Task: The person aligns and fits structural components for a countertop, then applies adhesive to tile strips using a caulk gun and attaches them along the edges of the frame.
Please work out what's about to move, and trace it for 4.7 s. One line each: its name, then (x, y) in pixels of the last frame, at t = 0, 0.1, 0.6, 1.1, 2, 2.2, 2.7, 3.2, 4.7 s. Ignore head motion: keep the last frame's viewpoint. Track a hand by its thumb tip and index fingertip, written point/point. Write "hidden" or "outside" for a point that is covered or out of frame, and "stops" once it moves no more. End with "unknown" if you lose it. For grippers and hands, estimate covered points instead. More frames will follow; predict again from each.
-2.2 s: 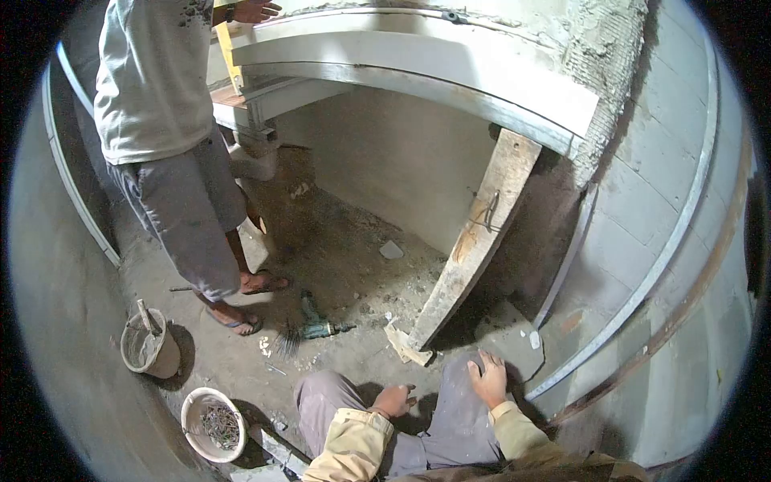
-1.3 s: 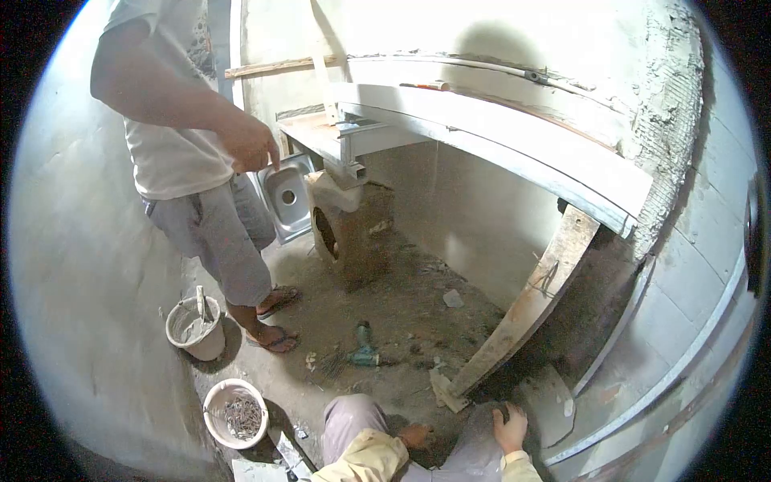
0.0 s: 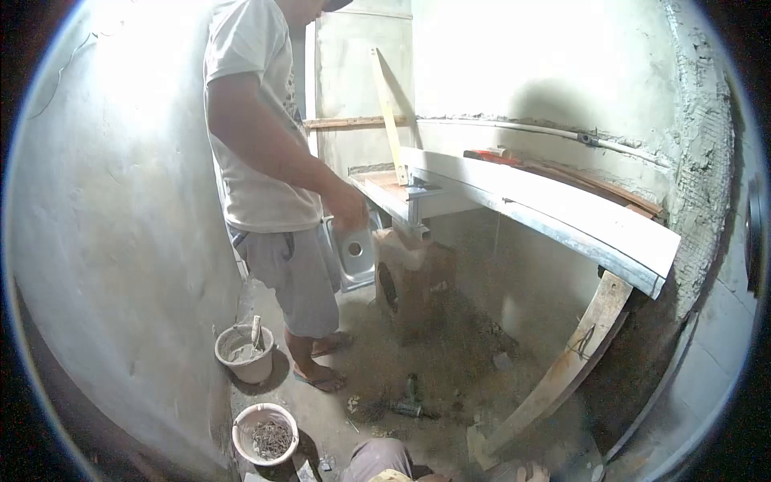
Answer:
left hand: outside outside/(453, 481) outside outside outside outside outside (436, 287)/(418, 255) (431, 462)/(428, 458)

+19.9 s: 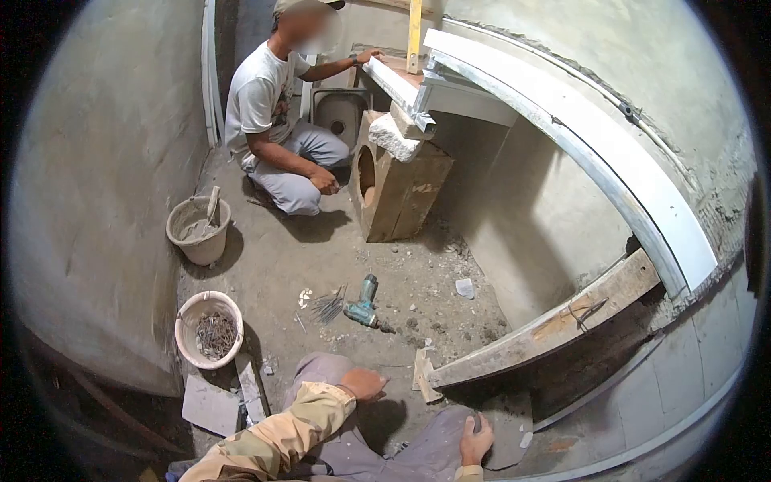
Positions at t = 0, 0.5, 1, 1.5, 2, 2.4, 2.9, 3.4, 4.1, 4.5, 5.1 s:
left hand: (381, 392)/(382, 382) (381, 392)/(383, 382) (381, 391)/(381, 381) (422, 328)/(421, 302) (508, 100)/(532, 59) (510, 98)/(542, 65) (504, 108)/(530, 70) (398, 375)/(401, 364) (391, 403)/(395, 391) stops

